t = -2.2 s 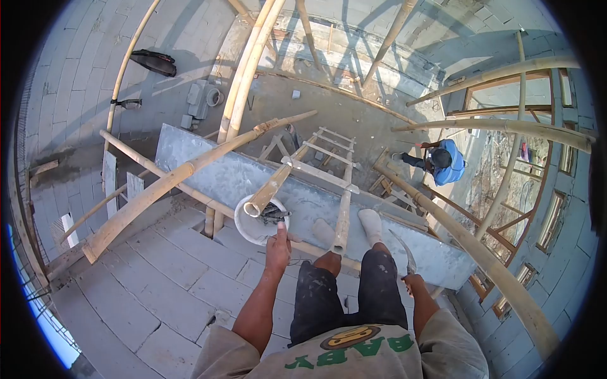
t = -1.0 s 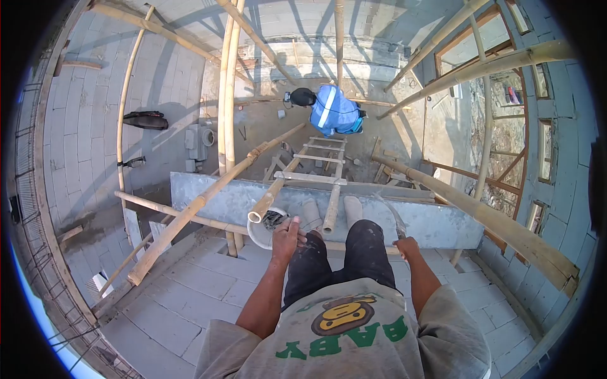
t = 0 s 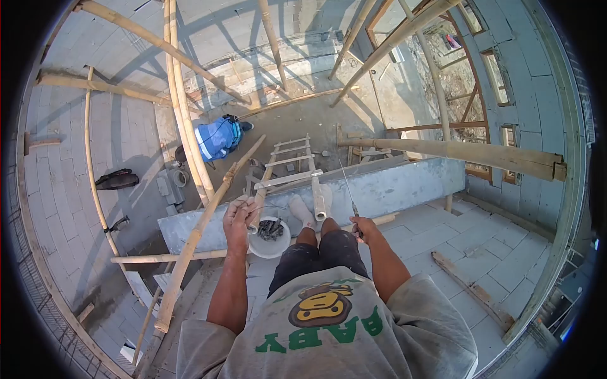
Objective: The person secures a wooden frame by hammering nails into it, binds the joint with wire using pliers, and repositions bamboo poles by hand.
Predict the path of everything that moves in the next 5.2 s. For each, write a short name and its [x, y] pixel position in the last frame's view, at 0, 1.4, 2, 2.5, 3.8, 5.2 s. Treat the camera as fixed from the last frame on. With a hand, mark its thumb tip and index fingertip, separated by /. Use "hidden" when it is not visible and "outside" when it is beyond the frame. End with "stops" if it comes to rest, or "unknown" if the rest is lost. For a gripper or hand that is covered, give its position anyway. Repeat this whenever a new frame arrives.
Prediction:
curved metal sickle: [351, 197] [334, 152] [344, 158] [342, 158] [345, 162] [339, 158]
thin piece of tie wire: [269, 207] [286, 162] [290, 162] [310, 171] [306, 173] [304, 176]
left hand: [245, 207]/[246, 198] [290, 162]/[293, 165] [299, 163]/[301, 167] stops
right hand: [350, 218]/[353, 225] [334, 166]/[335, 169] [345, 171]/[349, 170] [342, 169]/[343, 175] stops

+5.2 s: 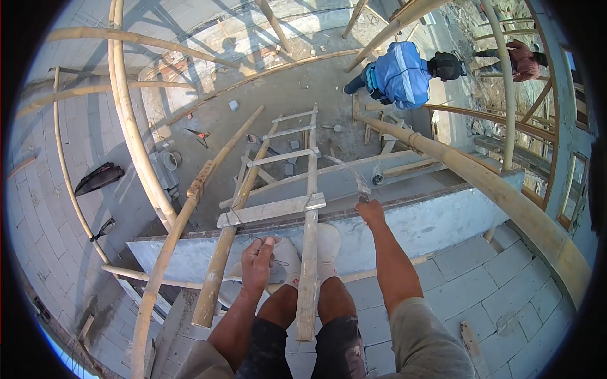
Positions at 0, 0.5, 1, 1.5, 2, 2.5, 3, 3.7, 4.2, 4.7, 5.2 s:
curved metal sickle: [357, 178] [345, 186] [319, 49] hidden hidden hidden hidden hidden hidden hidden hidden
thin piece of tie wire: [277, 262] [274, 263] [268, 254] [265, 271] [273, 305] [231, 338] outside hidden hidden outside outside
long spliced bamboo pole: [186, 210] [186, 210] [186, 210] [186, 210] [186, 210] [186, 210] [186, 210] [186, 210] [186, 210] [186, 210] [114, 372]
left hand: [270, 239]/[279, 243] [265, 238]/[274, 242] [255, 231]/[265, 234] [251, 245]/[262, 248] [228, 273]/[250, 271] [85, 353]/[116, 355] unknown
right hand: [357, 204]/[366, 208] [346, 190]/[348, 197] [355, 77]/[341, 88] [364, 235]/[361, 244] [339, 234]/[343, 232] [320, 313]/[332, 286] [362, 338]/[341, 326] unknown

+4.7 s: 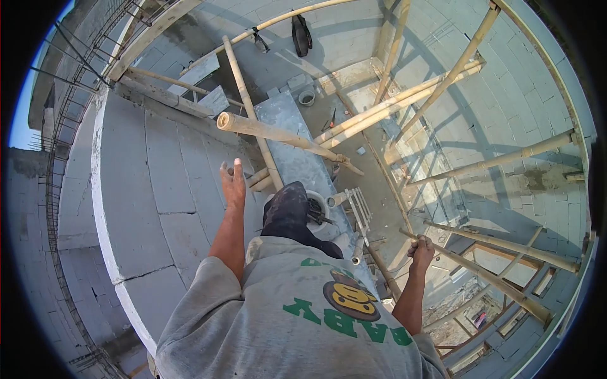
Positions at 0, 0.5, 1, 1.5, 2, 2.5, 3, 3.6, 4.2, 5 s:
thin piece of tie wire: [406, 258] [394, 253] [381, 248] [368, 243] hidden hidden hidden hidden hidden hidden
long spliced bamboo pole: [292, 140] [285, 115] [315, 58] [347, 81] [362, 72] [370, 111] [371, 95] [395, 37] outside [404, 31]
left hand: [239, 161]/[227, 163] [226, 108]/[224, 107] [308, 62]/[305, 46] [342, 90]/[357, 76] [361, 76]/[369, 62] [364, 97]/[379, 83] [363, 81]/[382, 68] [357, 85]/[369, 66] [382, 50]/[393, 40] outside
right hand: [422, 237]/[418, 236] [389, 194]/[386, 195] [368, 191]/[363, 193] [354, 240]/[351, 243] [351, 264]/[354, 272] [353, 118]/[366, 117] [382, 108]/[377, 101] outside outside [373, 74]/[391, 80]

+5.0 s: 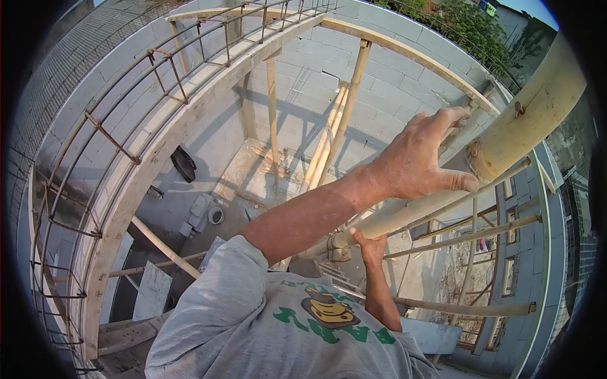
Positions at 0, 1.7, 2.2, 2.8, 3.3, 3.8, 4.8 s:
long spliced bamboo pole: [403, 210] hidden hidden [363, 169] [314, 137] [270, 81] [231, 166]

